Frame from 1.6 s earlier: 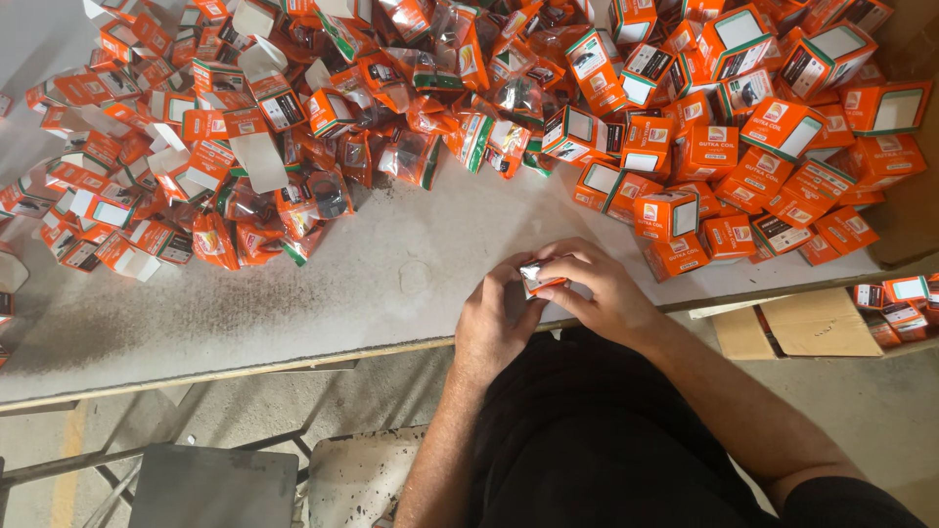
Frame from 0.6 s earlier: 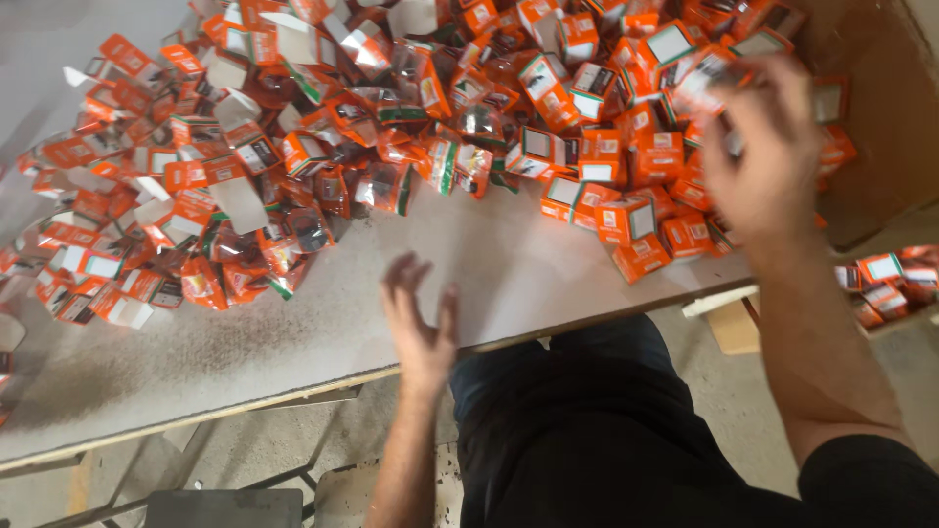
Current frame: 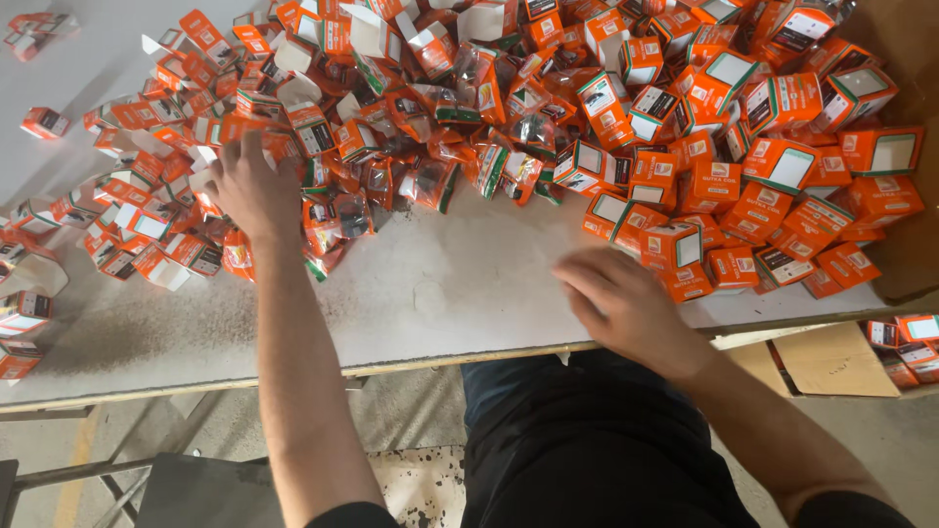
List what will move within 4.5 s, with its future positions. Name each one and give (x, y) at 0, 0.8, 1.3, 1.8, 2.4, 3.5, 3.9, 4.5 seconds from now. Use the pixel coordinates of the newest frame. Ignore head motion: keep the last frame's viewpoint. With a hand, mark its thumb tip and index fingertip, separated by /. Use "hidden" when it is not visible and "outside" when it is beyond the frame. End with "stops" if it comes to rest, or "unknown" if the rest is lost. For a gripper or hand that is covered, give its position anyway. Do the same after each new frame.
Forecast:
small orange carton: (235, 170) (425, 294) (471, 304) (536, 322) (542, 301) (542, 294) stops
orange and green plastic parts packet: (521, 175) (536, 236) (556, 269) (578, 307) (576, 298) (549, 305) (553, 309) (558, 298)
left hand: (294, 154)/(251, 117) (427, 308)/(370, 275) (477, 330)/(431, 293) (528, 335)/(534, 302) (551, 332)/(530, 297) (555, 324)/(536, 276) (553, 328)/(536, 282) (549, 326)/(549, 294)
right hand: (568, 287)/(559, 262) (524, 246)/(531, 234) (538, 312)/(519, 285) (549, 300)/(551, 273) (546, 299)/(571, 273) (557, 318)/(546, 294) (548, 300)/(551, 289) (560, 317)/(559, 272)

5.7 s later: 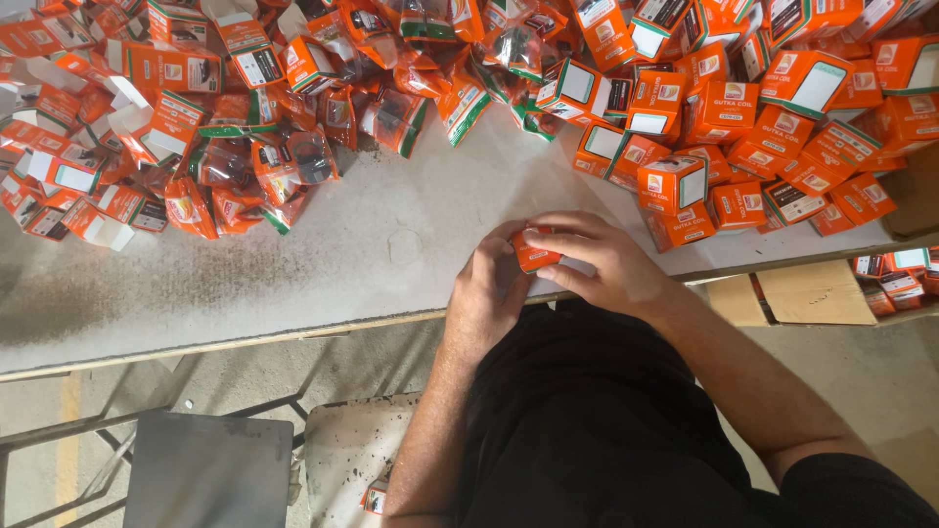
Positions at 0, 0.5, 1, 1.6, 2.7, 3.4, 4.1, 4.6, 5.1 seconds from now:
small orange carton: (536, 249) (534, 247) (569, 211) (755, 36) stops
small orange carton: (251, 56) (251, 56) (251, 56) (251, 56) (514, 255) (535, 255) (532, 237) stops
orange and green plastic parts packet: (311, 155) (311, 155) (311, 155) (414, 202) (590, 256) (553, 230) (558, 240) (544, 251) (543, 248)
orange and green plastic parts packet: (274, 170) (274, 170) (274, 170) (328, 208) (393, 225) stops
left hand: (531, 272)/(507, 244) (538, 272)/(526, 246) (515, 273)/(512, 244) (408, 212)/(413, 180) (518, 288)/(495, 248) (536, 300)/(524, 254) (538, 273)/(527, 210) (544, 273)/(533, 227) (546, 276)/(533, 226)
right hand: (544, 275)/(529, 241) (544, 262)/(531, 243) (599, 228)/(580, 207) (499, 252)/(493, 202) (554, 257)/(568, 249) (547, 226)/(554, 219) (559, 267)/(548, 237) (552, 251)/(548, 225) (554, 265)/(547, 232)

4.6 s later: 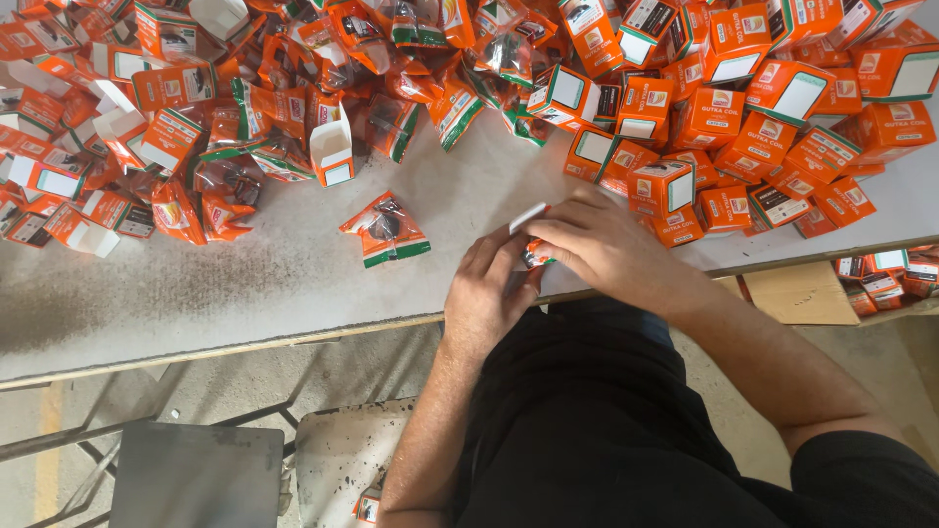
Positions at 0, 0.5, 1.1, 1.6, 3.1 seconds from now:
small orange carton: (531, 246) (530, 243) (536, 240) (523, 235) (825, 54)
orange and green plastic parts packet: (536, 255) (534, 252) (538, 235) hidden hidden
left hand: (535, 277)/(525, 231) (537, 280)/(524, 231) (528, 280)/(531, 247) (532, 276)/(531, 247) (411, 258)/(399, 231)
right hand: (543, 255)/(539, 229) (546, 268)/(538, 236) (540, 268)/(553, 214) (542, 267)/(530, 232) (811, 110)/(818, 79)

